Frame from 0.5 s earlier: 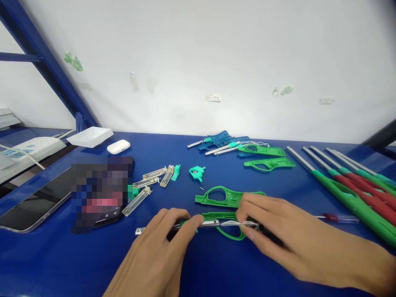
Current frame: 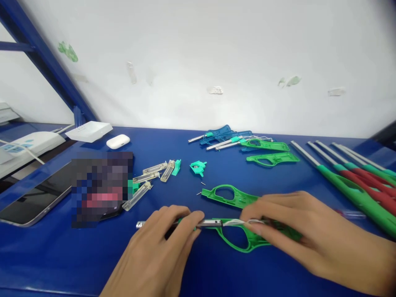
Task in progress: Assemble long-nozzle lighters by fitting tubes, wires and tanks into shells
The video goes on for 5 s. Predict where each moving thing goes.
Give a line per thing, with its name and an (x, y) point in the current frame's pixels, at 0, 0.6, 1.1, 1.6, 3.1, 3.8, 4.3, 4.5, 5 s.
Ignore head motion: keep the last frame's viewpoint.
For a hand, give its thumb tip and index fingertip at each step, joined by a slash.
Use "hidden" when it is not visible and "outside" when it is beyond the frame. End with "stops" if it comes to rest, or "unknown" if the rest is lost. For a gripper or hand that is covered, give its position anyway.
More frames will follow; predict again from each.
metal nozzle tube with teal collar and white wires: (189, 224) (187, 222) (190, 227) (191, 233) (185, 220) (185, 221) (186, 218) (182, 227) (181, 227)
long green lighter shell half: (251, 233) (245, 230) (242, 226) (241, 230) (245, 235) (244, 234) (244, 233) (244, 239) (245, 241)
left hand: (184, 236)/(201, 215) (174, 235)/(200, 221) (177, 255)/(204, 227) (202, 289)/(206, 229) (157, 251)/(204, 220) (179, 258)/(203, 223) (161, 249)/(204, 215) (183, 260)/(213, 233) (172, 257)/(213, 234)
right hand: (253, 233)/(239, 228) (250, 229)/(239, 234) (257, 250)/(235, 241) (255, 241)/(237, 239) (249, 223)/(227, 228) (251, 232)/(213, 228) (250, 234)/(213, 232) (254, 237)/(214, 235) (257, 223)/(227, 225)

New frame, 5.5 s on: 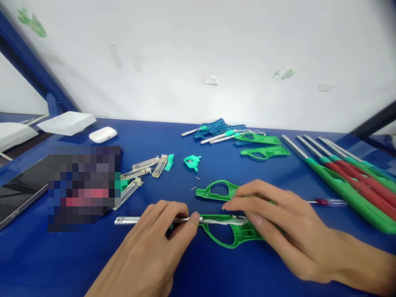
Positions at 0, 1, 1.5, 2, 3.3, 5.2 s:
right hand: (255, 213)/(226, 211) (262, 223)/(246, 215) (272, 213)/(253, 218) (275, 224)/(256, 227) (257, 210)/(253, 210) unknown

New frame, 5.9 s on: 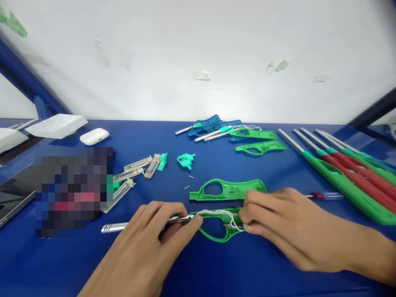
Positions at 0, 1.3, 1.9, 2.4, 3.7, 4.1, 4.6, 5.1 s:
long green lighter shell half: (236, 223) (235, 222) (234, 223) (234, 226) stops
left hand: (165, 247)/(200, 224) (168, 246)/(204, 223) (142, 249)/(197, 217) (151, 245)/(200, 219) (182, 259)/(204, 227) (181, 257)/(205, 230) (180, 252)/(209, 224) (167, 258)/(204, 225)
right hand: (252, 221)/(244, 230) (261, 231)/(247, 222) (258, 235)/(230, 226) (251, 242)/(218, 222) (240, 251)/(220, 232) (240, 251)/(220, 228) (244, 246)/(219, 224) (244, 249)/(218, 222)

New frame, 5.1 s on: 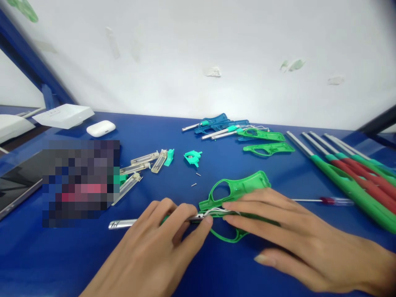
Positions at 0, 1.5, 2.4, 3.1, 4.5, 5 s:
metal nozzle tube with teal collar and white wires: (169, 220) (172, 218) (175, 220) (179, 222) (179, 221) (186, 222)
long green lighter shell half: (244, 225) (247, 229) (247, 230) (254, 227) stops
left hand: (171, 251)/(210, 221) (189, 252)/(217, 223) (199, 239)/(216, 218) (185, 237)/(208, 212) (175, 229)/(208, 213) (177, 233)/(205, 217)
right hand: (254, 247)/(225, 219) (249, 242)/(221, 221) (263, 224)/(233, 213) (266, 193)/(273, 200) (284, 192)/(314, 227) (260, 195)/(261, 216)

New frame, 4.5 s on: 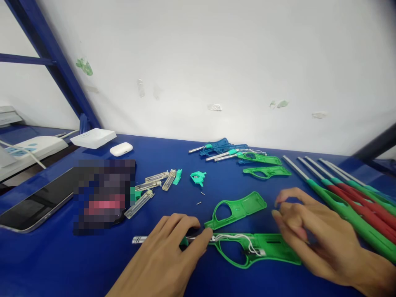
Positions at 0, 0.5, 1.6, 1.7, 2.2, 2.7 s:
clear plastic fuel tank: (169, 180) (169, 180) (168, 188) (171, 189) (178, 198) (177, 201)
left hand: (183, 247)/(213, 232) (184, 253)/(210, 237) (195, 242)/(207, 234) (197, 245)/(208, 233) (199, 240)/(207, 230) (198, 237)/(193, 207)
right hand: (280, 215)/(306, 248) (259, 217)/(261, 237) (182, 187)/(168, 187) (180, 188)/(171, 192) (189, 189)/(182, 192) (175, 179)/(171, 172)

